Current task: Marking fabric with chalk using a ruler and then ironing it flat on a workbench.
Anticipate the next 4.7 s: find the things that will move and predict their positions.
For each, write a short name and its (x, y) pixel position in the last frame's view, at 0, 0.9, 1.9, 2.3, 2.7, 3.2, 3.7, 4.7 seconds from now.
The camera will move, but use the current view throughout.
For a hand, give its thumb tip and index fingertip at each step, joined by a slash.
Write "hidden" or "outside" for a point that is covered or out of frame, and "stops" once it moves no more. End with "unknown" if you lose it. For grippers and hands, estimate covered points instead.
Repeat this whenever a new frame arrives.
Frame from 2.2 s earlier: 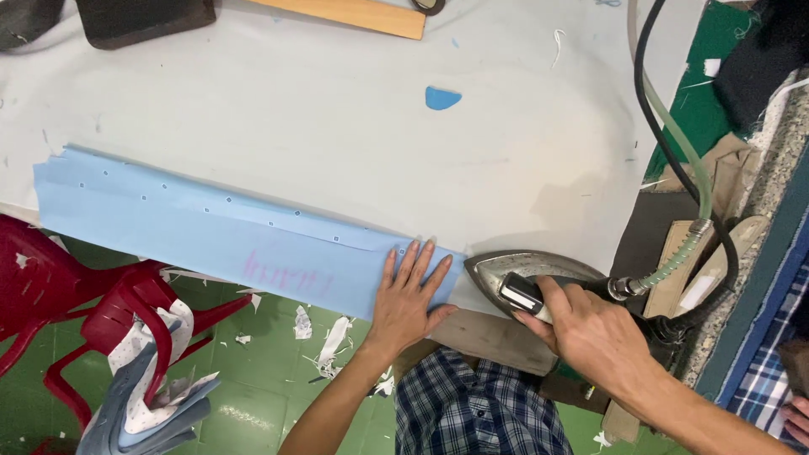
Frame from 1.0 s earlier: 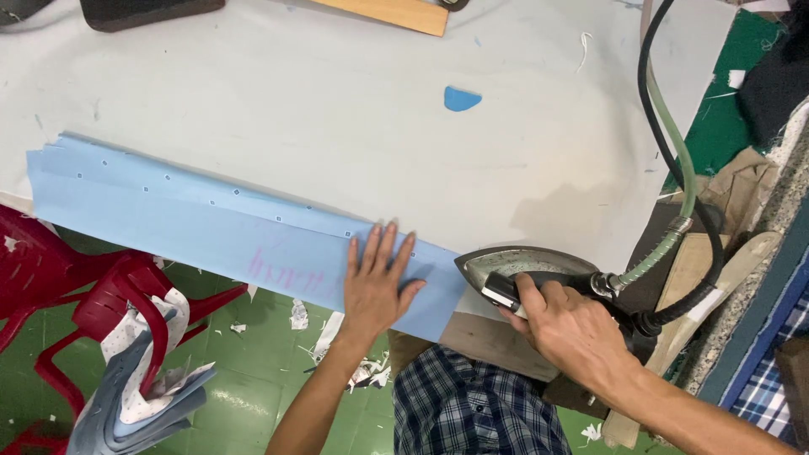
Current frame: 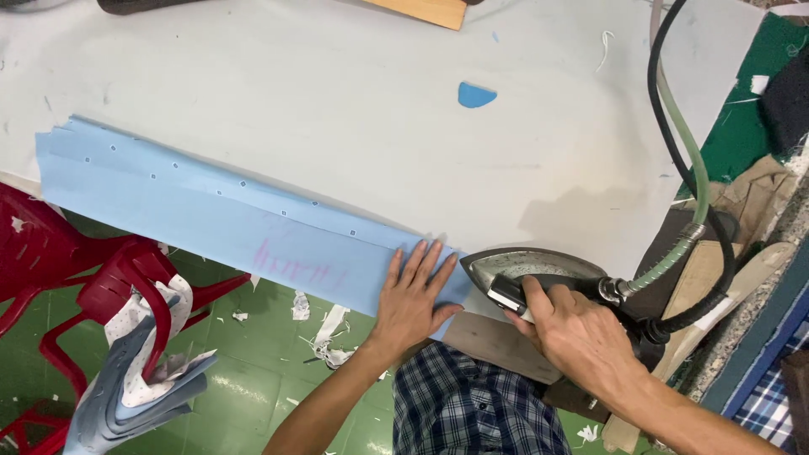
steam iron: (538, 284) (539, 291) (517, 284) (488, 275) (447, 265) (447, 267) (446, 265) (344, 233)
left hand: (461, 310)/(453, 258) (458, 306)/(449, 257) (386, 270)/(369, 226) (382, 270)/(366, 226) (243, 228)/(211, 205) (335, 253)/(310, 210) (326, 249)/(308, 205) (265, 213)/(244, 174)
right hand: (513, 319)/(531, 277) (516, 331)/(535, 284) (495, 320)/(510, 276) (459, 303)/(479, 261) (429, 306)/(432, 264) (466, 329)/(457, 276) (419, 291)/(435, 243) (340, 272)/(326, 226)

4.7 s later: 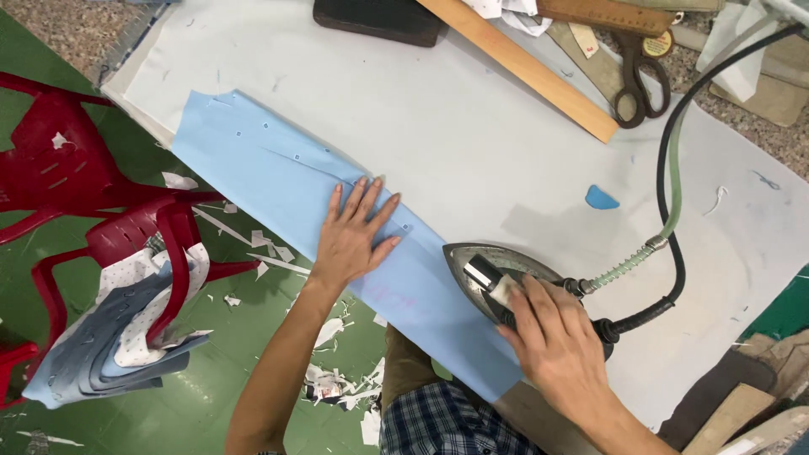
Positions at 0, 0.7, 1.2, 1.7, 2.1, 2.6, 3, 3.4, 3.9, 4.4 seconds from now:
steam iron: (514, 293) (512, 284) (461, 238) (462, 249) (462, 249) (462, 249) (462, 249) (462, 249) (475, 259) (476, 264)
black rectangular block: (378, 16) (378, 16) (378, 16) (373, 6) (412, 82) (547, 222) (556, 352) (563, 351) (581, 348) (581, 348)
left hand: (397, 235)/(395, 194) (397, 231)/(394, 193) (392, 229)/(381, 185) (394, 234)/(365, 181) (398, 237)/(370, 181) (390, 231)/(367, 181) (391, 227)/(369, 175) (381, 225)/(368, 181) (360, 209)/(360, 170) (361, 201)/(361, 161)
right hand: (500, 328)/(518, 286) (483, 289)/(508, 259) (424, 239)/(451, 212) (409, 75)/(392, 21) (387, 109)/(415, 76) (516, 282)/(576, 178) (553, 385)/(574, 329) (498, 352)/(508, 325) (444, 267)/(469, 228) (435, 268)/(462, 235)

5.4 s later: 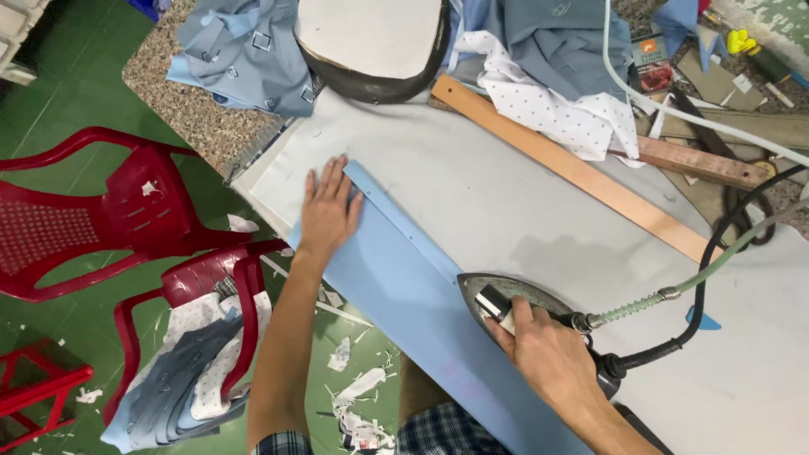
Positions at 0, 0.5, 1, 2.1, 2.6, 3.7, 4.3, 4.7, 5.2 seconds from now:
steam iron: (526, 321) (529, 321) (535, 322) (523, 321) (521, 319) (493, 284) (493, 279) (490, 274) (457, 243)
left hand: (360, 194)/(348, 171) (409, 228)/(406, 196) (463, 304)/(462, 261) (431, 277)/(434, 241) (414, 259)/(415, 222) (403, 243)/(402, 207) (402, 241)/(400, 203) (400, 238)/(398, 201) (365, 209)/(355, 174)
right hand: (492, 323)/(522, 303) (494, 324)/(522, 298) (493, 325)/(522, 304) (485, 322)/(518, 305) (513, 365)/(528, 325) (459, 283)/(489, 266) (459, 281)/(486, 253) (455, 275)/(483, 246) (416, 242)/(447, 220)

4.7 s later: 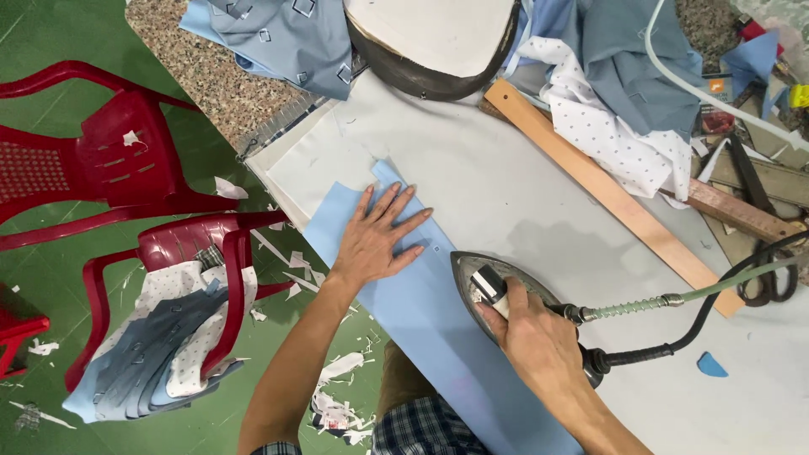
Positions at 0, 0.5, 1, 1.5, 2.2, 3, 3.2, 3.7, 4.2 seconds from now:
steam iron: (513, 308) (486, 271) (490, 268) (492, 266) (491, 263) (491, 263) (489, 264) (483, 261) (458, 231)
left hand: (422, 249)/(429, 210) (391, 212)/(388, 171) (359, 228)/(352, 216) (406, 241)/(408, 198) (418, 243)/(421, 199) (403, 228)/(404, 186) (402, 227)/(404, 186) (397, 222)/(401, 186) (388, 209)/(387, 172)
right hand: (482, 306)/(515, 281) (449, 266)/(484, 247) (454, 261)/(488, 252) (457, 259)/(484, 233) (456, 259)/(485, 234) (457, 260)/(485, 233) (456, 260)/(484, 234) (451, 254)/(482, 243) (422, 219)/(454, 212)

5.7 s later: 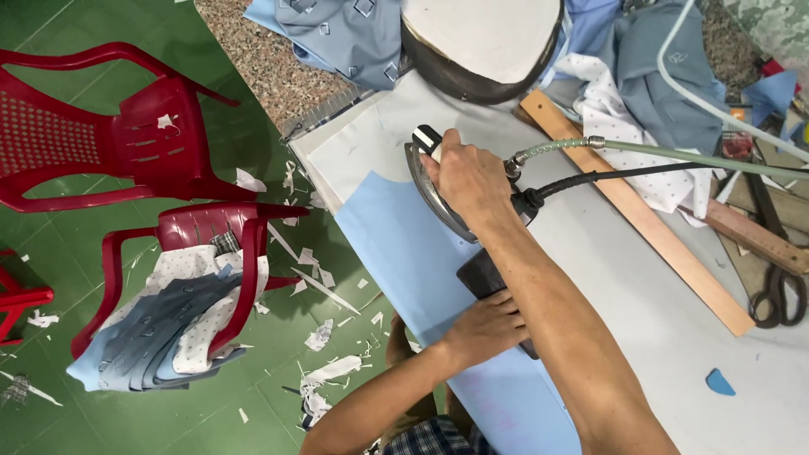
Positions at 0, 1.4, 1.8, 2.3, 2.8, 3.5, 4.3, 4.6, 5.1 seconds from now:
steam iron: (463, 190) (490, 340) (566, 444) outside outside (495, 344) (556, 429) outside outside
black rectangular block: (503, 301) (431, 189) (507, 323) (537, 394) (429, 182) (486, 145) stops
blue tailor's chalk: (719, 382) (719, 382) (719, 382) (719, 382) (719, 382) (719, 382) (719, 382) (719, 382) (676, 416)
left hand: (519, 333)/(537, 323) (434, 228)/(478, 206) (513, 372)/(557, 356) (536, 437)/(580, 428) (438, 223)/(462, 189) (417, 245)/(437, 216) (477, 264)/(496, 227) (590, 408)/(634, 391) (684, 437)/(701, 433)
right hand: (425, 155)/(453, 155) (486, 344)/(516, 343) outside outside outside (473, 321)/(508, 311) (576, 435)/(600, 449) outside outside

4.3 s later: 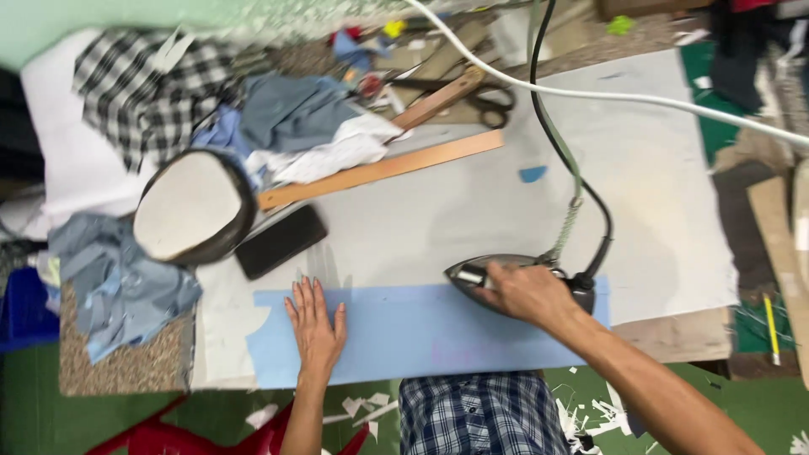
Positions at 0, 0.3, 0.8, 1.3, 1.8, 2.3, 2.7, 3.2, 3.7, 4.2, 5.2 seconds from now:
steam iron: (518, 286) (611, 244) (605, 225) (595, 222) (580, 214) (586, 192) stops
light blue fabric panel: (427, 331) (427, 331) (427, 331) (427, 331) (427, 331) (427, 331) (443, 336) (429, 338) (436, 339) (425, 337) (405, 341)
blue tailor's chalk: (532, 173) (532, 173) (530, 192) (434, 156) (419, 146) stops
left hand: (342, 306)/(315, 281) (484, 261)/(474, 227) (537, 196)/(536, 183) (442, 143)/(441, 132) (475, 293)/(477, 273) (401, 353)/(376, 326) (354, 366)/(323, 346) (319, 373)/(278, 361) (364, 339)/(355, 312) (300, 400)/(268, 384) (309, 329)/(302, 303)
right hand: (477, 290)/(500, 273) (602, 219)/(628, 218) (604, 202)/(628, 199) (595, 189)/(620, 194) (581, 189)/(602, 180) (587, 282)/(612, 249) (568, 369)/(590, 327) (537, 362)/(552, 323) (520, 336)/(529, 301) (518, 343)/(530, 310) (480, 312)/(479, 292)

